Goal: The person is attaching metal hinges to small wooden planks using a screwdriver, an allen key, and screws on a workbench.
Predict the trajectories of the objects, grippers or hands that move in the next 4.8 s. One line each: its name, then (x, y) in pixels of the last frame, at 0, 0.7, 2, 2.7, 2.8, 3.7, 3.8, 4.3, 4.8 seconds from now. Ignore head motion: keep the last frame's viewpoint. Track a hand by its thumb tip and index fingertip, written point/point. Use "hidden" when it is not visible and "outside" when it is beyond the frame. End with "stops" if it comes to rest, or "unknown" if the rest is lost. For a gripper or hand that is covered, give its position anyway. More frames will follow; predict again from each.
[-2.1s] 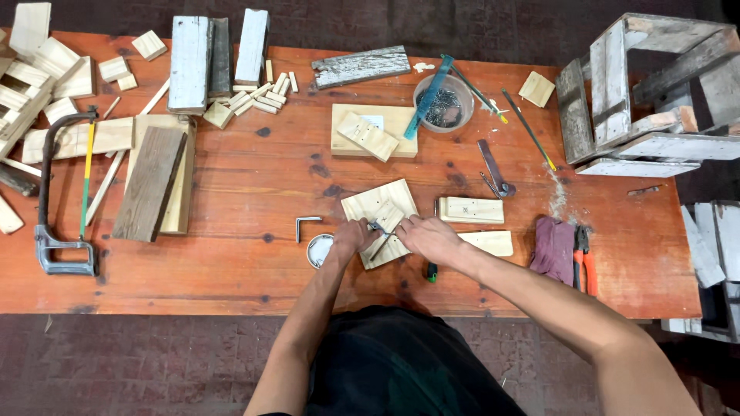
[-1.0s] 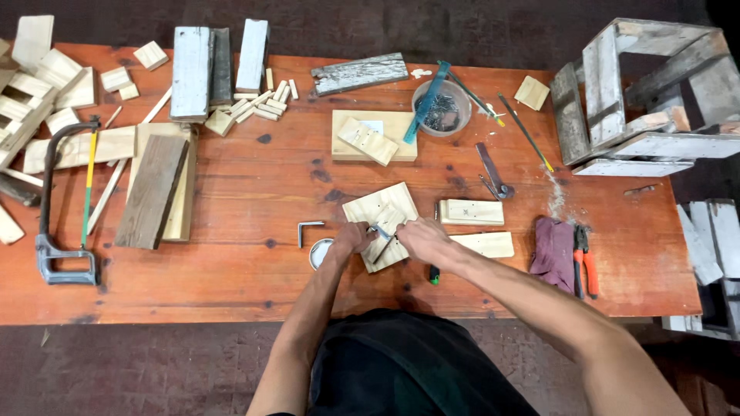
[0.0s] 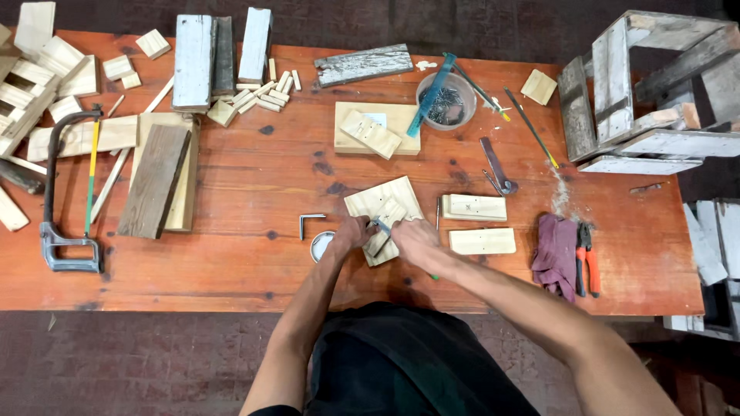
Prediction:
yellow and black screwdriver: (390, 232) (426, 218) (410, 240) (420, 225) (416, 228) (411, 235) stops
left hand: (378, 230)/(367, 230) (376, 253)/(366, 224) (336, 252)/(335, 249) (370, 235)/(371, 229) (370, 234)/(370, 226) (371, 226)/(371, 221) stops
right hand: (407, 241)/(404, 237) (430, 227)/(432, 220) (402, 253)/(412, 252) (422, 237)/(427, 228) (419, 236)/(421, 224) (416, 244)/(415, 232) stops

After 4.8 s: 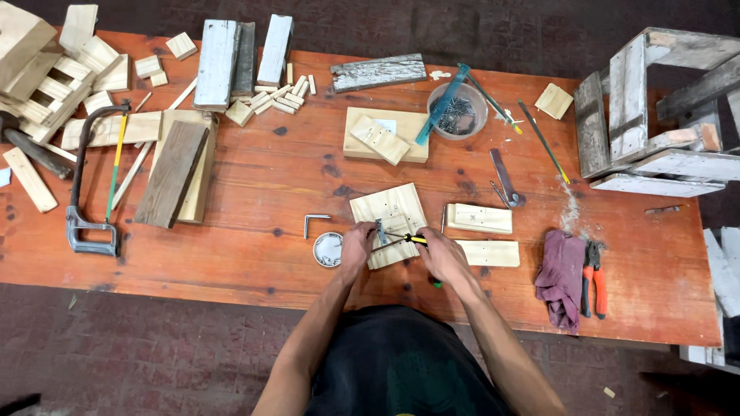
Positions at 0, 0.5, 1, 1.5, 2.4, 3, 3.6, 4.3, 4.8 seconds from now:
yellow and black screwdriver: (413, 238) (408, 230) (395, 225) (384, 219) (379, 216) hidden hidden hidden hidden
left hand: (375, 231)/(378, 226) (380, 232)/(383, 229) (380, 232)/(381, 227) (382, 238)/(381, 212) (382, 212)/(379, 200) (388, 213)/(386, 208) (380, 213)/(378, 207) (376, 217)/(376, 208) (379, 219)/(384, 205)
right hand: (419, 246)/(418, 233) (416, 237)/(413, 224) (403, 230)/(402, 221) (387, 229)/(391, 217) (399, 240)/(400, 214) stops

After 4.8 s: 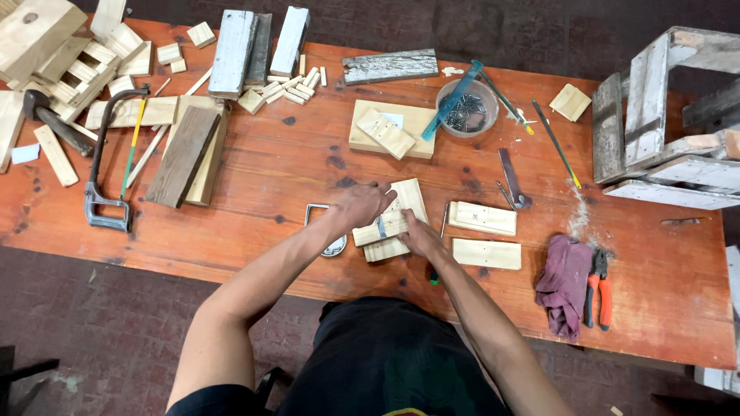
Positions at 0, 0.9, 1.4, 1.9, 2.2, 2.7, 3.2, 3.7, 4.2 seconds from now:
left hand: (379, 212)/(383, 199) (389, 199)/(373, 202) (380, 204)/(381, 200) (384, 204)/(378, 196) (390, 211)/(381, 198) (389, 209)/(378, 200) (382, 204)/(381, 199) (377, 213)/(370, 209) (353, 209)/(348, 215)

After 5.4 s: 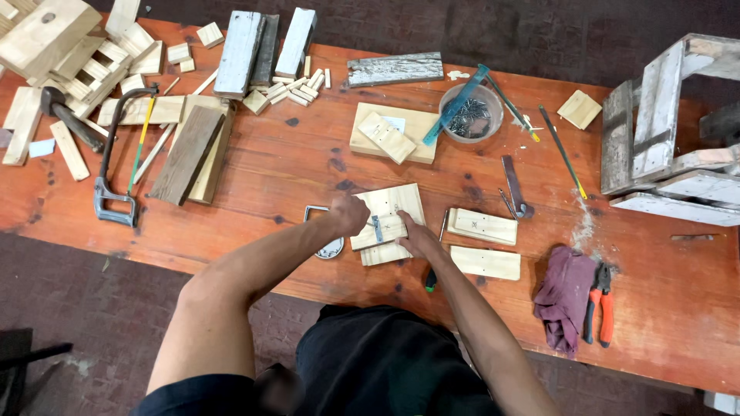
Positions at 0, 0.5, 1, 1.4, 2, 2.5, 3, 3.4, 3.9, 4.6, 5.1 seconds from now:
left hand: (355, 219)/(353, 221) (358, 214)/(354, 218) (368, 215)/(362, 221) (372, 216)/(369, 221) (375, 209)/(369, 214) (372, 214)/(368, 218) (364, 220)/(361, 225) (365, 219)/(364, 218) (370, 217)/(366, 221) (375, 215)/(373, 219) (376, 223)/(375, 226)

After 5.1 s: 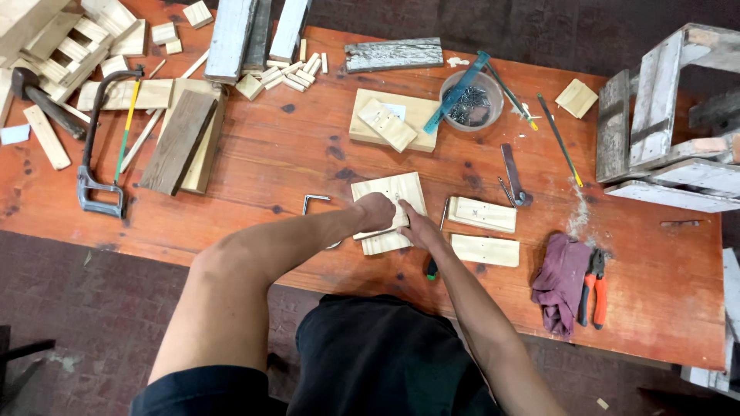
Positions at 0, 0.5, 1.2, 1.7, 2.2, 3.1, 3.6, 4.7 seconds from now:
yellow and black screwdriver: hidden hidden hidden (385, 212) (385, 212) (385, 212) hidden (418, 240)
left hand: (377, 212)/(376, 216) (390, 211)/(391, 194) (384, 203)/(376, 205) (374, 199)/(382, 196) (379, 195)/(380, 189) (385, 230)/(377, 193) (374, 241)/(366, 213) (365, 248)/(361, 221)
right hand: (399, 230)/(400, 201) (380, 220)/(383, 214) (385, 207)/(392, 214) (376, 211)/(382, 212) (375, 210)/(387, 210) (384, 219)/(384, 206) (389, 224)/(387, 219) (411, 251)/(421, 247)

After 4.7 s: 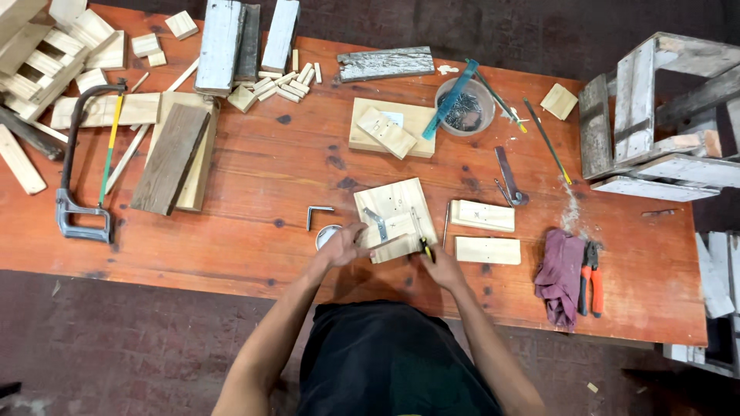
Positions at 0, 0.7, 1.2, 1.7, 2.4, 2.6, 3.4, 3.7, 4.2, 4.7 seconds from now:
small light wooden plank: (386, 230) (412, 245) (412, 248) (371, 230) (383, 228) stops
yellow and black screwdriver: (424, 244) (418, 267) (418, 267) (416, 245) (413, 228) (410, 229) (409, 228) (408, 228) (409, 230) (414, 232)
metal hinge: (379, 225) (406, 239) (406, 246) (366, 229) (381, 226) stops
left hand: (373, 255)/(365, 228) (400, 270)/(393, 243) (416, 250)/(406, 249) (372, 234)/(361, 235) (389, 237)/(372, 226) stops
right hand: (418, 255)/(426, 250) (446, 240)/(441, 237) (435, 243)/(433, 229) (412, 255)/(421, 250) (427, 237)/(421, 229) (423, 237)/(418, 229) (429, 237)/(418, 227) (425, 234)/(415, 224) (420, 237)/(422, 235) (415, 238)/(422, 246)

